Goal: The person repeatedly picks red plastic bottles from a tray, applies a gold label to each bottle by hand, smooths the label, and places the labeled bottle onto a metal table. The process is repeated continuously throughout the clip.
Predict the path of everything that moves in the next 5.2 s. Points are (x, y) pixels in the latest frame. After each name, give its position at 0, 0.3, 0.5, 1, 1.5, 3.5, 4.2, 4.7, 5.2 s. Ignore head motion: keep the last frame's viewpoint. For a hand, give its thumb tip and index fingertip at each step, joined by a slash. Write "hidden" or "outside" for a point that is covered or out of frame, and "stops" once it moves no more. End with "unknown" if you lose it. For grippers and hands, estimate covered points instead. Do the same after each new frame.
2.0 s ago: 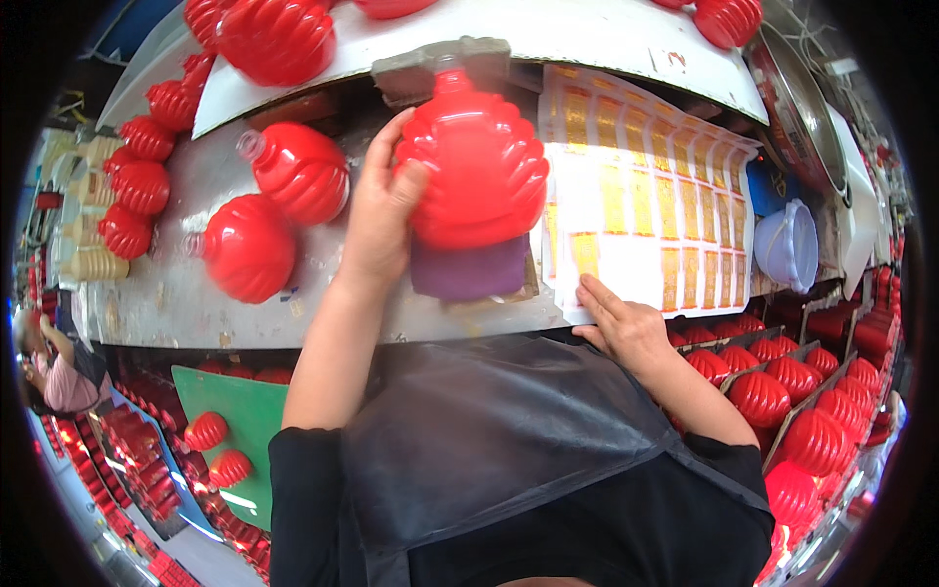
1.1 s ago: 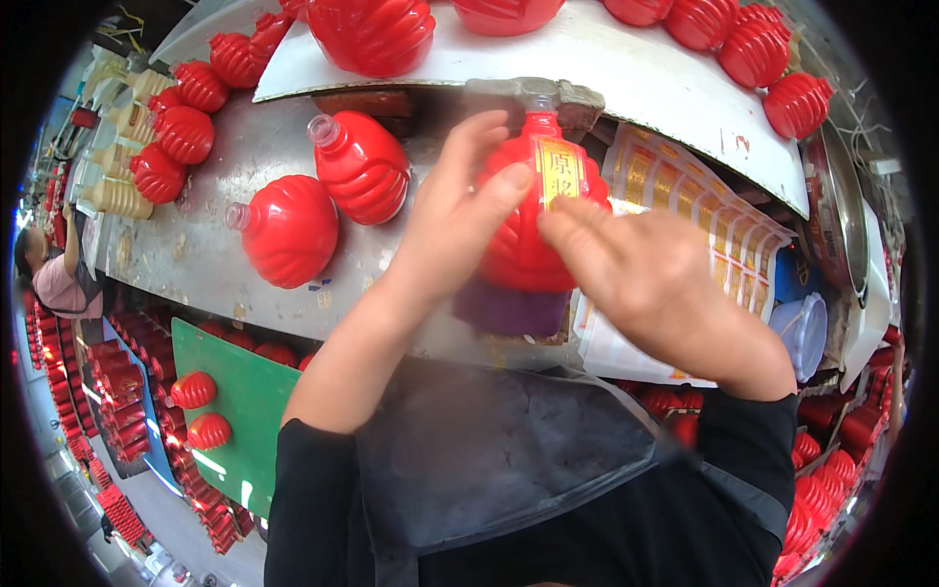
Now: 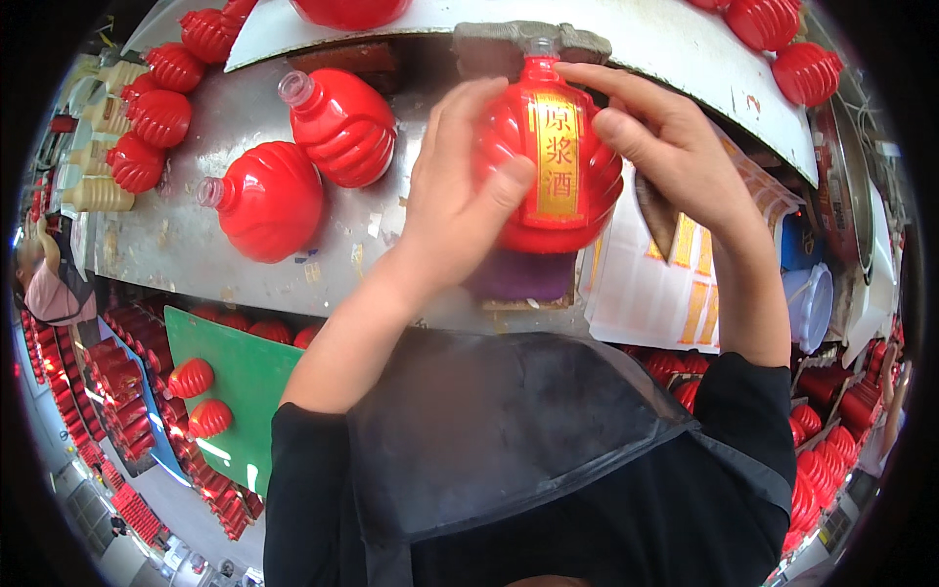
red plastic bottle: (546, 161) (546, 159) (544, 158) (545, 157) (540, 155) (544, 158) (545, 161) (544, 168) (554, 190)
gold label: (556, 158) (554, 152) (552, 150) (551, 152) (547, 152) (552, 155) (556, 160) (559, 168) (565, 214)
flat brown scraper: (657, 217) (636, 272) (631, 273) (632, 271) (645, 233) (550, 255) (553, 50) (550, 61) (615, 155)
left hand: (535, 169)/(494, 90) (548, 175)/(502, 91) (550, 180)/(502, 93) (542, 167)/(500, 89) (555, 184)/(495, 88) (504, 138)/(500, 77) (536, 154)/(496, 67) (558, 111)/(522, 61) (524, 108)/(531, 99)
right hand: (589, 134)/(561, 74) (575, 198)/(587, 95) (563, 198)/(586, 92) (572, 193)/(585, 94) (575, 145)/(564, 77) (586, 249)/(580, 253) (560, 48)/(536, 8) (563, 63)/(548, 27) (618, 162)/(612, 123)

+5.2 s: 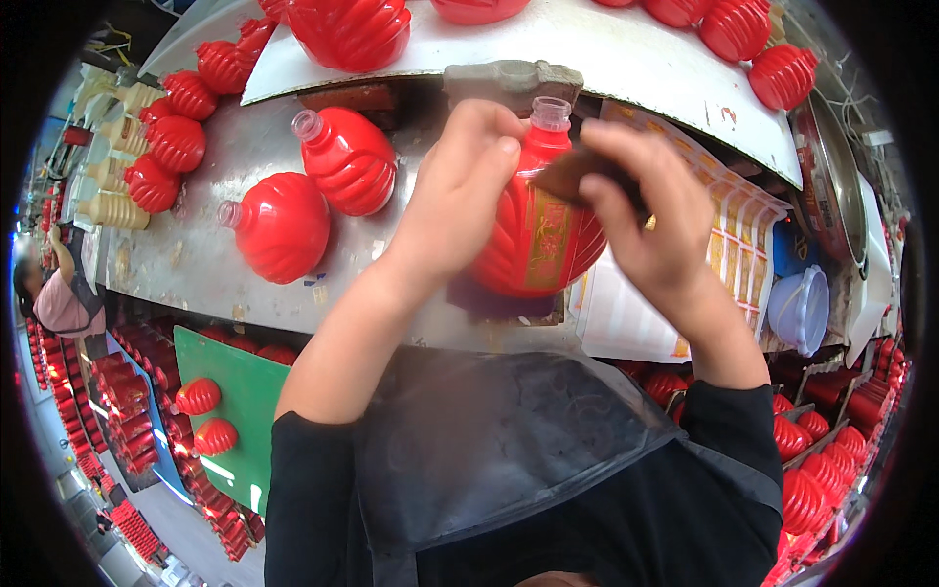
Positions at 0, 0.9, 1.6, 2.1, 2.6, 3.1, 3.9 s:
red plastic bottle: (537, 213) (531, 207) (538, 211) (541, 221) (563, 226) (245, 437) (240, 466)
red plastic bottle: (348, 161) (348, 161) (348, 161) (348, 161) (348, 161) (348, 161) (476, 133)
gold label: (547, 235) (540, 228) (547, 238) (550, 237) (325, 374) (240, 426) hidden
flat brown scraper: (584, 176) (593, 177) (599, 144) (605, 172) (648, 186) (556, 98) hidden
left hand: (506, 140)/(513, 132) (525, 140)/(508, 121) (509, 125)/(504, 115) (540, 133)/(539, 103) (563, 203)/(543, 191) (213, 440)/(220, 451) (222, 473)/(227, 474)
right hand: (589, 183)/(577, 148) (603, 186)/(606, 167) (606, 134)/(609, 101) (614, 160)/(615, 128) (657, 169)/(651, 134) (520, 53)/(503, 56) (543, 73)/(555, 77)

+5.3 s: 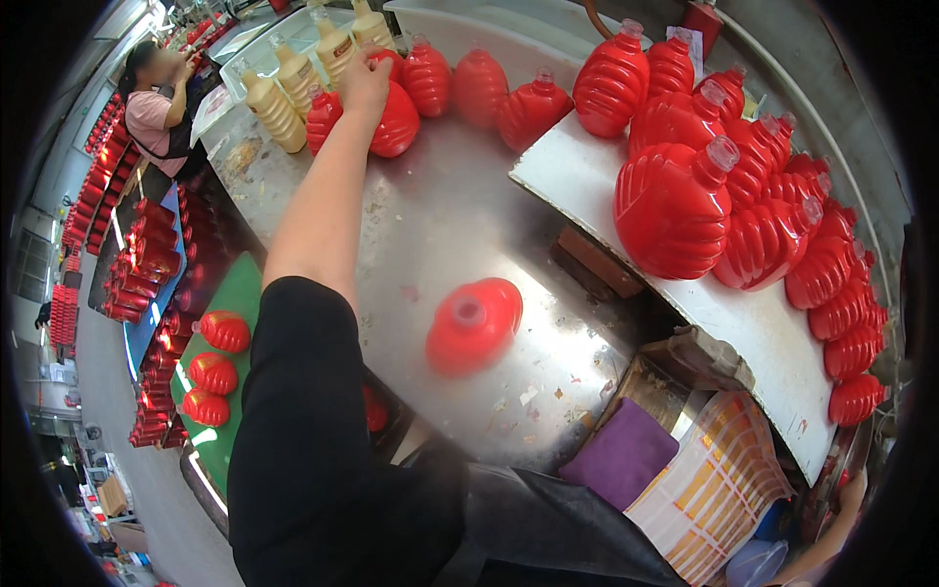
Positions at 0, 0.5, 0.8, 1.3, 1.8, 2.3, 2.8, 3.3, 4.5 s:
red plastic bottle: hidden hidden hidden (667, 462) (667, 410) (666, 411) (674, 417) stops
red plastic bottle: (390, 119) (414, 234) (414, 280) stops
gold label: hidden hidden hidden hidden (659, 499) (654, 524) (683, 419) (678, 426) (682, 420)
flat brown scraper: hidden hidden hidden (717, 491) (678, 540) (647, 571) (662, 536) (679, 483) (659, 507)
left hand: (390, 58)/(380, 53) (407, 121)/(406, 127) (390, 155)/(393, 154) (621, 445)/(656, 379) (674, 428)/(683, 341) (661, 428)/(658, 348) (685, 413)/(686, 348) (665, 449)/(683, 354) (667, 435)/(697, 369)

